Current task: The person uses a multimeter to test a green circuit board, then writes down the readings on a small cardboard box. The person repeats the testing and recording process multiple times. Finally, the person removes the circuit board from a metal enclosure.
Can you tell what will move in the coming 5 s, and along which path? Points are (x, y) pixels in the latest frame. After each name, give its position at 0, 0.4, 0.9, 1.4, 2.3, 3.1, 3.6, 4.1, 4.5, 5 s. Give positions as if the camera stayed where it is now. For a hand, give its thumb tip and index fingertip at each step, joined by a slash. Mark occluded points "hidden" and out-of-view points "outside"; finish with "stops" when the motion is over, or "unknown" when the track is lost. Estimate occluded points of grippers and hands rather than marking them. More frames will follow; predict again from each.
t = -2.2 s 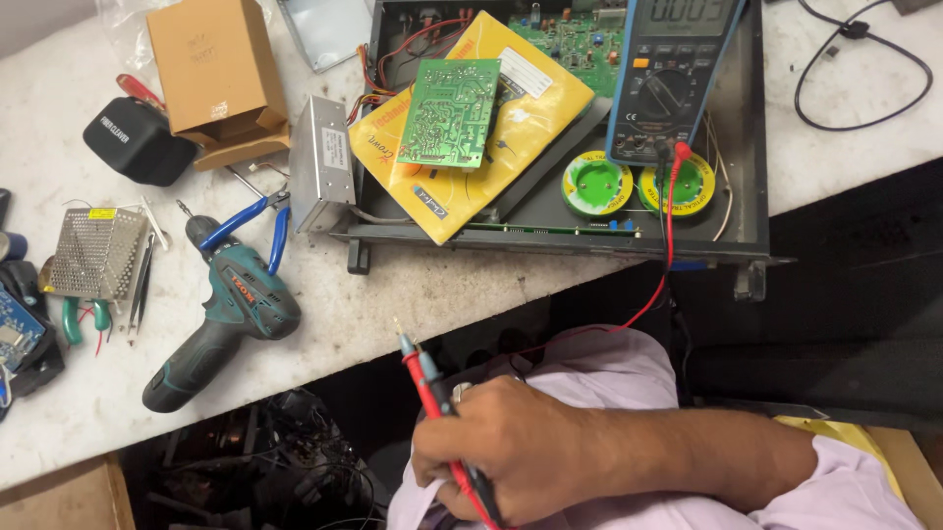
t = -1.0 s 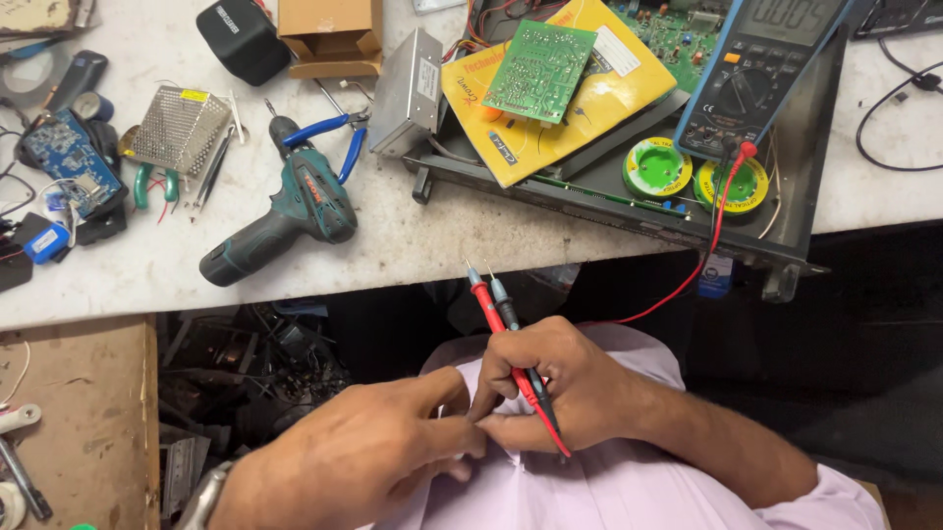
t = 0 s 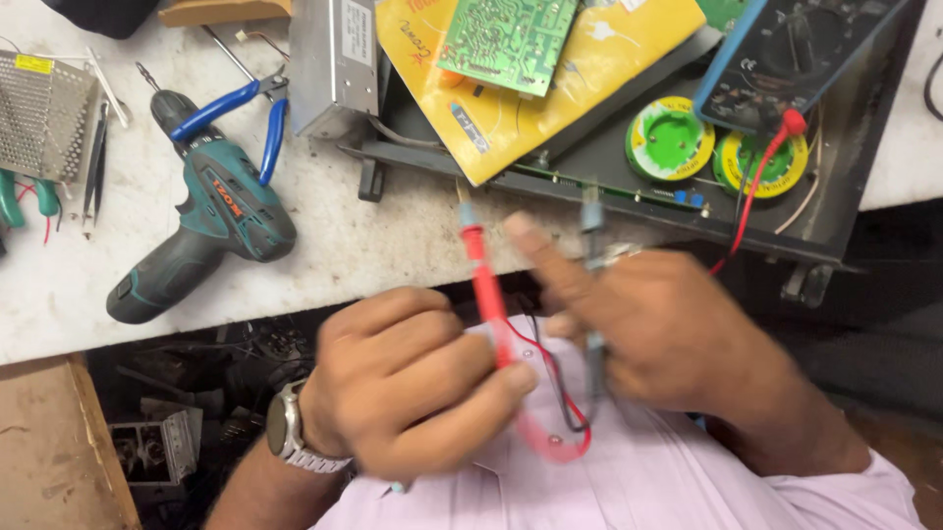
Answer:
red multimeter probe: (492, 305) (391, 140) (428, 151) (421, 150) (426, 161) (435, 159) stops
black multimeter probe: (594, 294) (683, 143) (638, 115) (620, 117) (620, 125) (613, 127) (611, 134) (598, 137) stops
left hand: (510, 383)/(522, 362) (387, 179)/(341, 171) (444, 135)/(437, 97) (438, 134)/(439, 97) (459, 131)/(452, 103) (461, 127)/(459, 102) (466, 126)/(461, 102) (465, 127)/(465, 103) (466, 129)/(463, 106) (459, 124)/(456, 103)
right hand: (555, 335)/(523, 221) (641, 128)/(652, 96) (584, 104)/(606, 88) (569, 102)/(584, 85) (568, 106)/(583, 88) (565, 113)/(578, 97) (562, 115)/(574, 98) stops

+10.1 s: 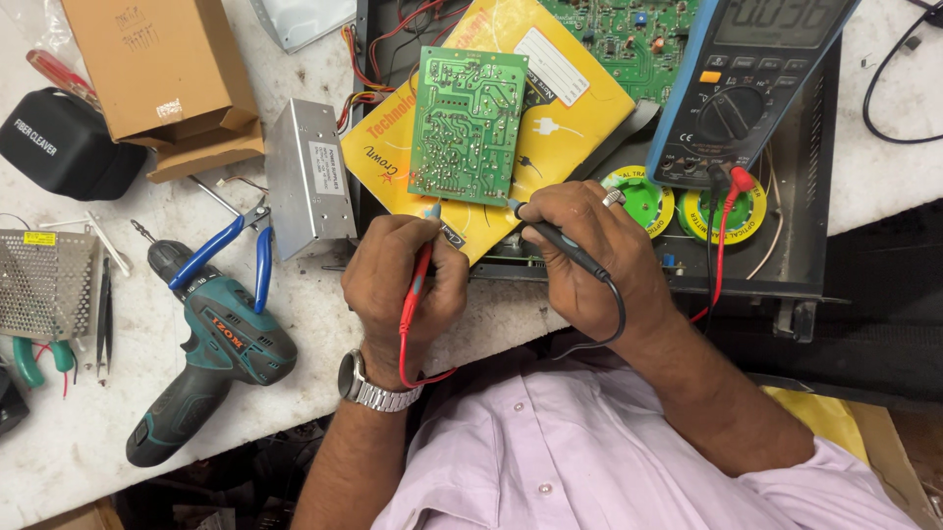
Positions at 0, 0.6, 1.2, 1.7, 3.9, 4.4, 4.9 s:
red multimeter probe: (420, 272) (418, 271) (409, 272) (408, 272) (433, 363) (330, 441) (333, 489)
black multimeter probe: (564, 243) (564, 243) (560, 248) (555, 249) (423, 375) (347, 454) (357, 486)
blue digital multimeter: (744, 81) (744, 81) (744, 81) (744, 81) (755, 90) (930, 134) outside
left hand: (435, 236)/(428, 224) (430, 235)/(425, 223) (432, 233)/(428, 221) (431, 232)/(428, 223) (448, 377)/(427, 346) (355, 476)/(312, 445) (365, 488)/(367, 463)
right hand: (525, 230)/(535, 209) (523, 230)/(536, 212) (528, 235)/(535, 212) (525, 237)/(535, 216) (675, 135)/outside unknown

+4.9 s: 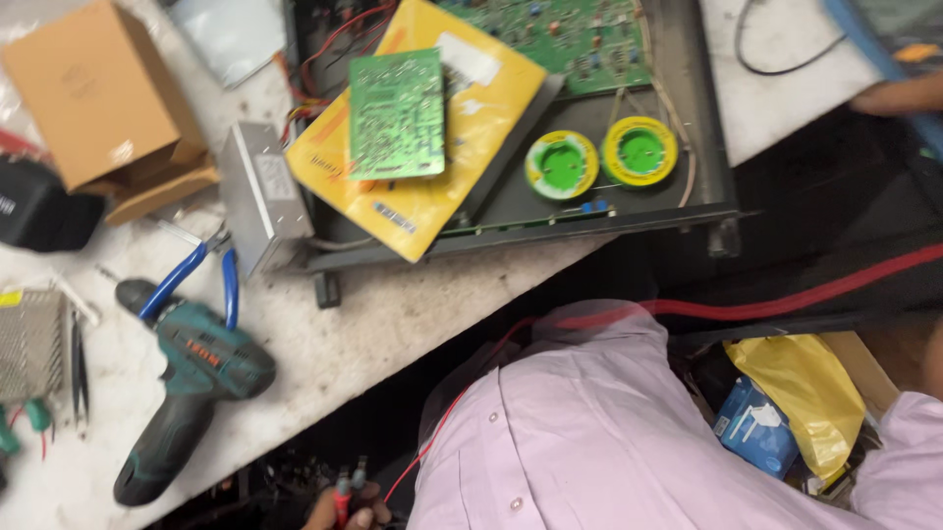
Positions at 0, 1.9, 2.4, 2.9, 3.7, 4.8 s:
red multimeter probe: (342, 508) hidden outside stops
blue digital multimeter: (906, 52) outside stops
green circuit board: (396, 115) (396, 115) (396, 115) (396, 115) (386, 63) (292, 29)
red and black wires with white connector: (342, 29) (342, 29) (342, 29) (342, 29) (342, 29) (323, 32)
left hand: (373, 495)/(371, 470) (413, 328)/(377, 295) unknown

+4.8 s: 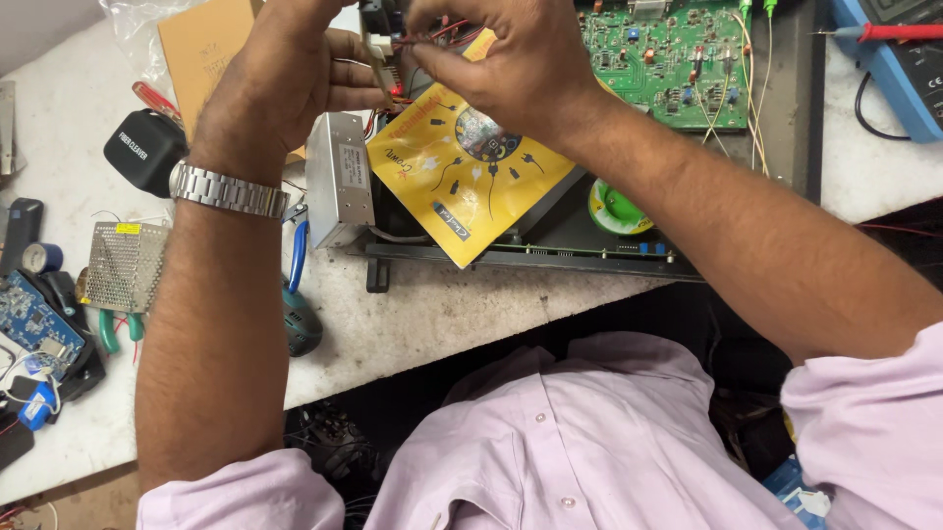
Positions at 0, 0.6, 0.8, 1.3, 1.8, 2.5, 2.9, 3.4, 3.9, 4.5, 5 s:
green circuit board: (380, 44) (388, 46) (394, 48) (380, 35) (306, 24) (356, 51) (410, 37) (604, 10) (719, 40) (748, 72) (719, 106)
grey open metal enclosure tray: (351, 43) (351, 43) (351, 43) (351, 43) (351, 43) hidden hidden (352, 20) (414, 6) (506, 134) (502, 139)
red and black wires with white connector: (413, 41) (409, 44) (413, 53) (415, 42) (431, 24) (422, 65) stops
left hand: outside/(383, 3) outside outside outside outside (322, 92)/outside (410, 106)/outside outside outside (572, 198)/(518, 111) (616, 268)/(493, 124)
right hand: (420, 49)/(420, 29) (416, 47)/(420, 50) (426, 44)/(432, 53) (431, 34)/(432, 37) (439, 17)/(437, 21) (398, 144)/(374, 14) (413, 150)/(386, 3) (583, 132)/outside (657, 173)/outside (771, 208)/(711, 46) (689, 277)/(663, 63)

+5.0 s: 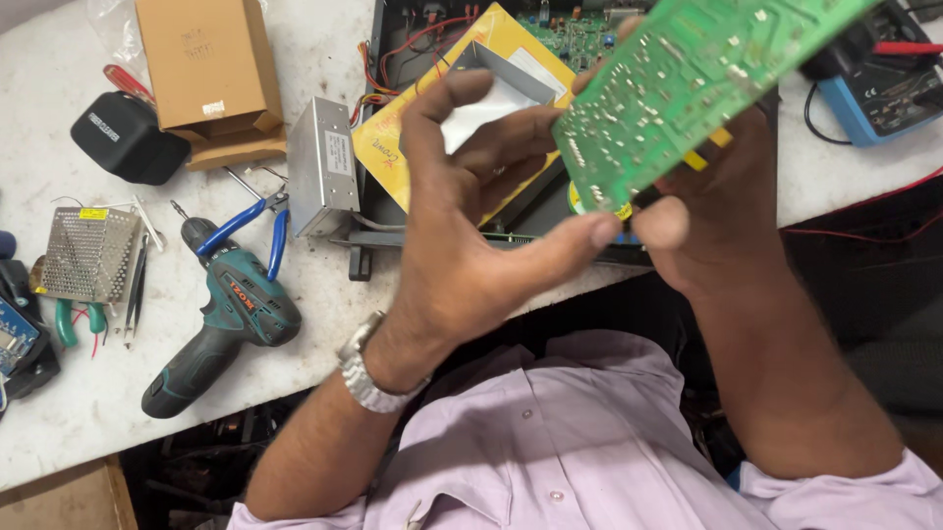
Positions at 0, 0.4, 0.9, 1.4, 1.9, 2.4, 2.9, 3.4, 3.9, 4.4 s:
green circuit board: (693, 81) (502, 93) (521, 159) (531, 147) (536, 177) (394, 147) (353, 146) (329, 195) (351, 248) (484, 257)
grey open metal enclosure tray: (494, 110) (494, 110) (494, 110) (494, 110) (494, 110) (494, 110) (488, 128) (503, 131) (516, 194) (538, 208)
left hand: (599, 234)/(484, 99) (359, 172)/(394, 92) (390, 206)/(424, 151) (345, 163)/(319, 79) (493, 282)/(424, 92) (392, 222)/(221, 105) (371, 223)/(206, 131) (330, 296)/(223, 201) (352, 344)/(279, 219) (449, 335)/(390, 233)
right hand: (668, 232)/(641, 47) (651, 178)/(711, 57) (619, 161)/(561, 95) (636, 188)/(586, 50) (611, 219)/(570, 86) (610, 187)/(634, 53) (514, 83)/(530, 60) (611, 90)/(588, 70) (620, 229)/(595, 134) (612, 262)/(584, 164)

